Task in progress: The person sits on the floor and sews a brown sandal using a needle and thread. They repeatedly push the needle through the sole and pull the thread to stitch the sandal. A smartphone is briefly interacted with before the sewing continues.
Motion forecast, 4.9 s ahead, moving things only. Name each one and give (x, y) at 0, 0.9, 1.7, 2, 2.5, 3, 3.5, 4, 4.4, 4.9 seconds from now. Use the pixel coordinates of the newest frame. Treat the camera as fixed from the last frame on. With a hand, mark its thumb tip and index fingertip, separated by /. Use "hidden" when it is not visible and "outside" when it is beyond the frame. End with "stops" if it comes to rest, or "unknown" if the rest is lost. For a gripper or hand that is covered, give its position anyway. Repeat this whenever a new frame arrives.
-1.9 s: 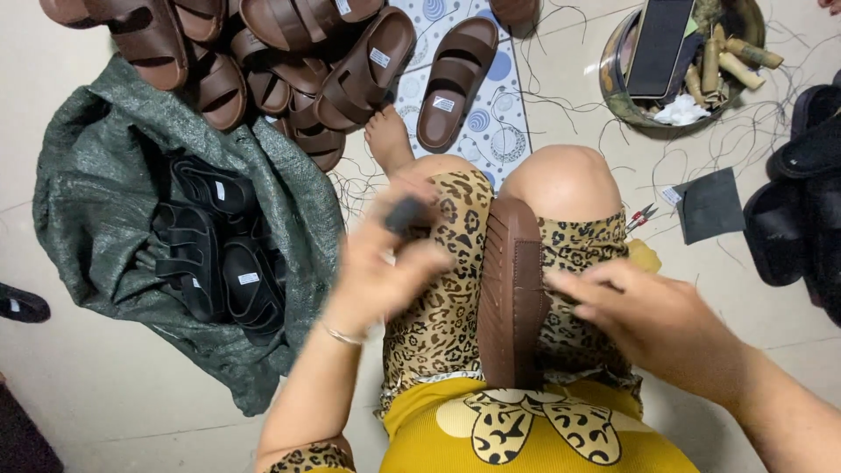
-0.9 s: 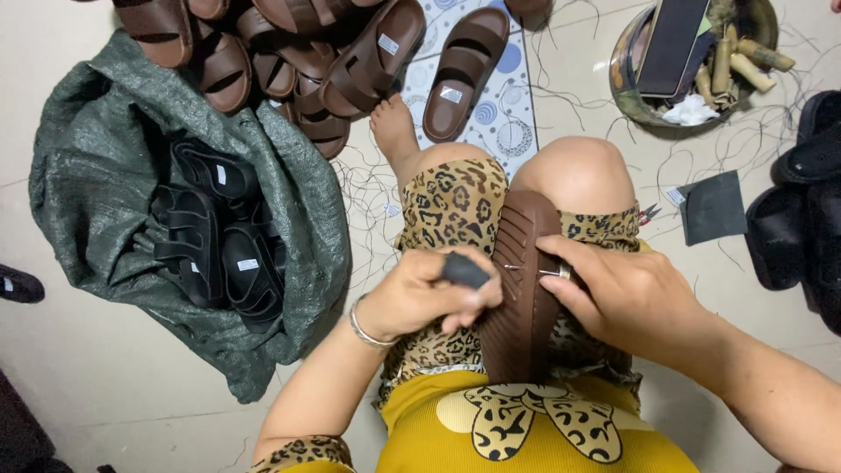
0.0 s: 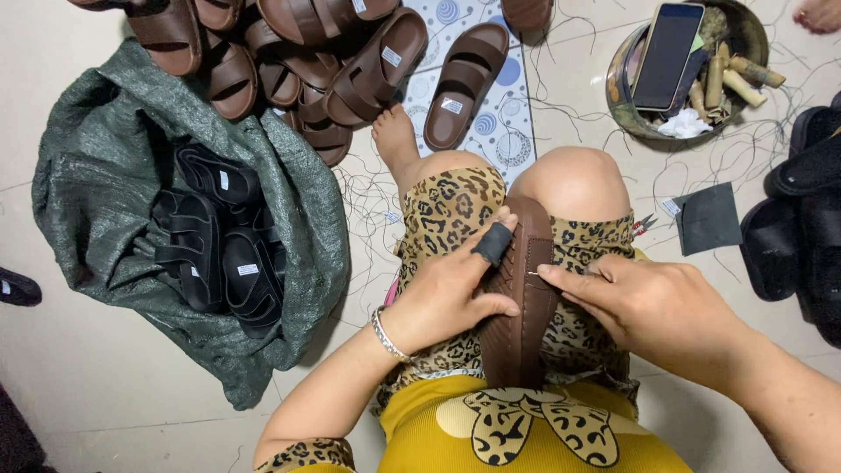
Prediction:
sewing needle (awl with handle): (559, 276) (627, 270) (649, 296) (621, 323) (581, 328) (591, 281) (584, 293) (578, 303) (586, 289) (595, 272)
dark sewing thread: hidden (553, 269) (554, 321) (555, 342) (534, 322) (547, 320) (545, 249) (537, 284) hidden hidden
left hand: (521, 312)/(512, 216) (488, 273)/(484, 268) (543, 339)/(504, 342) (546, 354)/(514, 354) (474, 295)/(477, 266) (523, 321)/(518, 320) (488, 286)/(502, 266) (494, 279)/(519, 273) (440, 98)/(468, 99) (467, 251)/(460, 188)
right hand: (587, 308)/(546, 273) (645, 303)/(613, 254) (612, 303)/(601, 287) (584, 326)/(571, 322) (576, 338)/(586, 344) (557, 292)/(552, 287) (604, 235)/(596, 227) (572, 316)/(563, 283) (627, 283)/(597, 315) (601, 301)/(571, 263)

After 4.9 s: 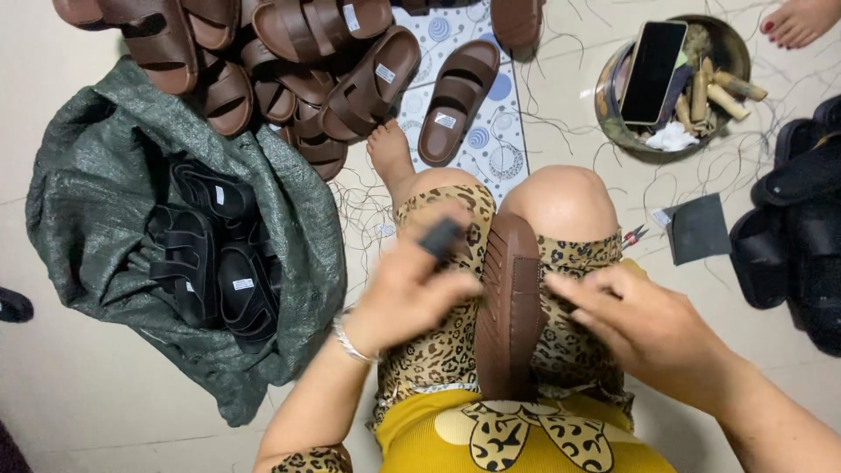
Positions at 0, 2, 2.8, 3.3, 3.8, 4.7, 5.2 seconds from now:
brown sandal: (509, 306) hidden hidden (512, 301) (517, 276) (499, 272) (499, 272)
sewing needle (awl with handle): (585, 286) hidden hidden hidden hidden (574, 257) (539, 278)
dark sewing thread: hidden hidden hidden hidden hidden (529, 249) (510, 241)

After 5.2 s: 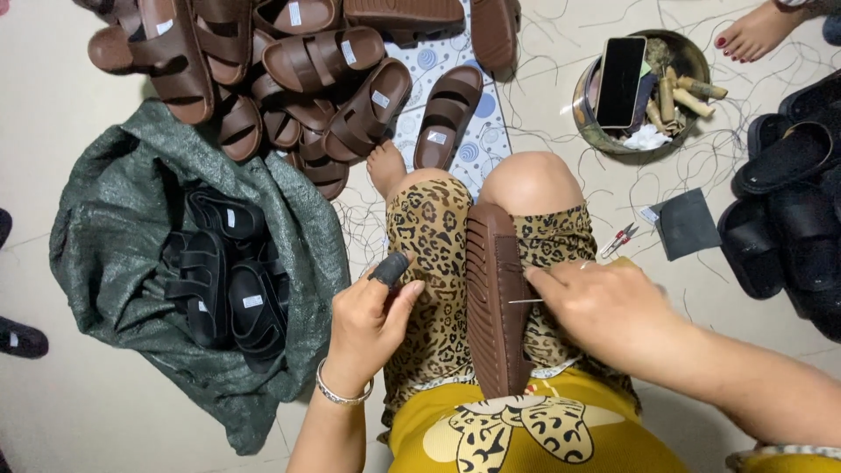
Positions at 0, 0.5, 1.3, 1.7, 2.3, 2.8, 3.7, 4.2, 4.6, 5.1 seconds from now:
brown sandal: (497, 300) (497, 300) (497, 300) (497, 300) (497, 294) (499, 291) (505, 293) (505, 293) (505, 293) (503, 282)
sewing needle (awl with handle): (536, 301) (557, 269) (596, 207) (568, 231) (533, 261) (562, 256) (615, 248) (539, 280) (552, 276) (569, 269)
dark sewing thread: (506, 268) (505, 267) hidden hidden hidden hidden (520, 250) (514, 252) hidden hidden
left hand: (418, 287)/(407, 261) (327, 276)/(328, 255) (482, 306)/(450, 331) (339, 241)/(327, 220) (489, 289)/(484, 210) (495, 288)/(486, 212) (455, 247)/(449, 221) (453, 260)/(452, 238) (332, 246)/(338, 237) (497, 296)/(497, 266)

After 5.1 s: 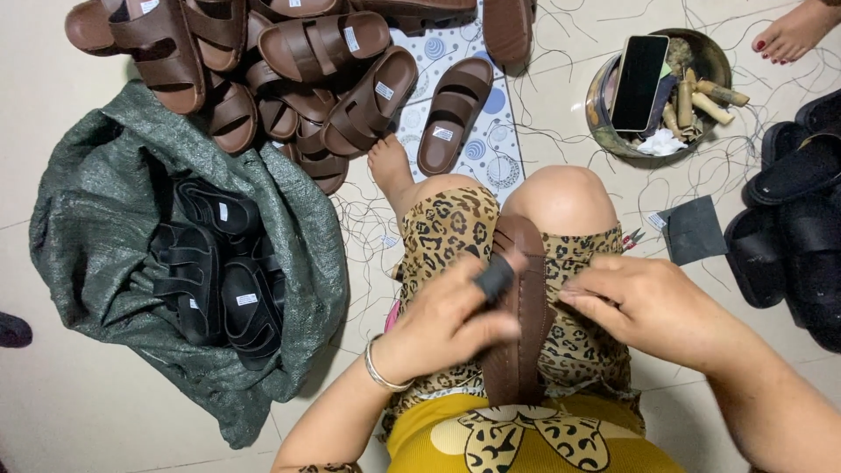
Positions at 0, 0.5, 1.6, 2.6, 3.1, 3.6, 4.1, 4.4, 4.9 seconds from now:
brown sandal: (516, 309) (517, 304) (527, 314) (533, 305) (543, 290) (541, 294) (531, 292) (535, 280) (535, 280)
sewing needle (awl with handle): (585, 294) hidden (564, 299) (583, 277) (575, 269) (599, 272) (625, 275) (618, 259) (615, 253)
dark sewing thread: hidden hidden hidden hidden (536, 263) (612, 238) (575, 265) (568, 261) (554, 272)
left hand: (512, 329)/(510, 290) (497, 332)/(476, 334) (519, 339)/(497, 282) (544, 302)/(537, 214) (517, 308)/(511, 307) (533, 282)/(513, 253) (549, 294)/(521, 211) (565, 283)/(541, 304) (563, 323)/(540, 325)
right hand: (570, 303)/(561, 293) (618, 215)/(614, 241) (538, 303)/(551, 281) (607, 309)/(568, 274) (578, 285)/(574, 243) (679, 303)/(635, 256) (596, 286)/(598, 279) (581, 264)/(580, 268) (587, 277)/(563, 275)

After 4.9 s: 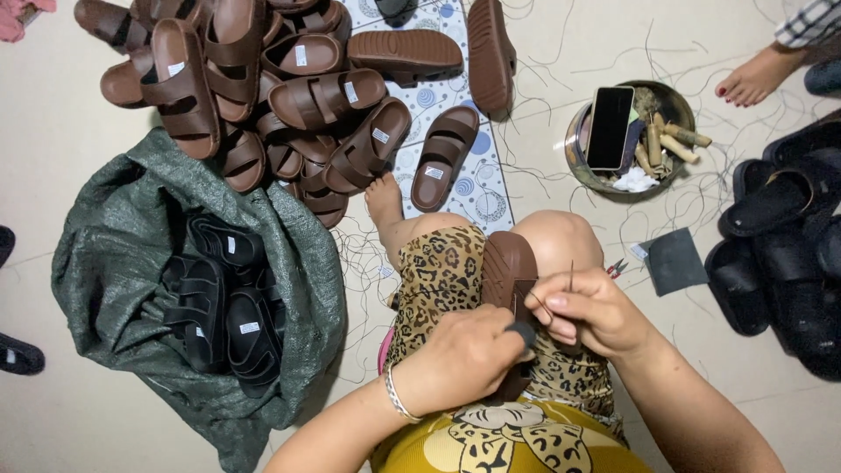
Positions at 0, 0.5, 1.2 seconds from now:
dark sewing thread: (520, 300) (559, 259) (517, 257)
left hand: (528, 345)/(509, 347) (478, 287)/(477, 280) (439, 120)/(463, 127)
right hand: (549, 304)/(528, 302) (621, 208)/(604, 221) (578, 310)/(556, 327)

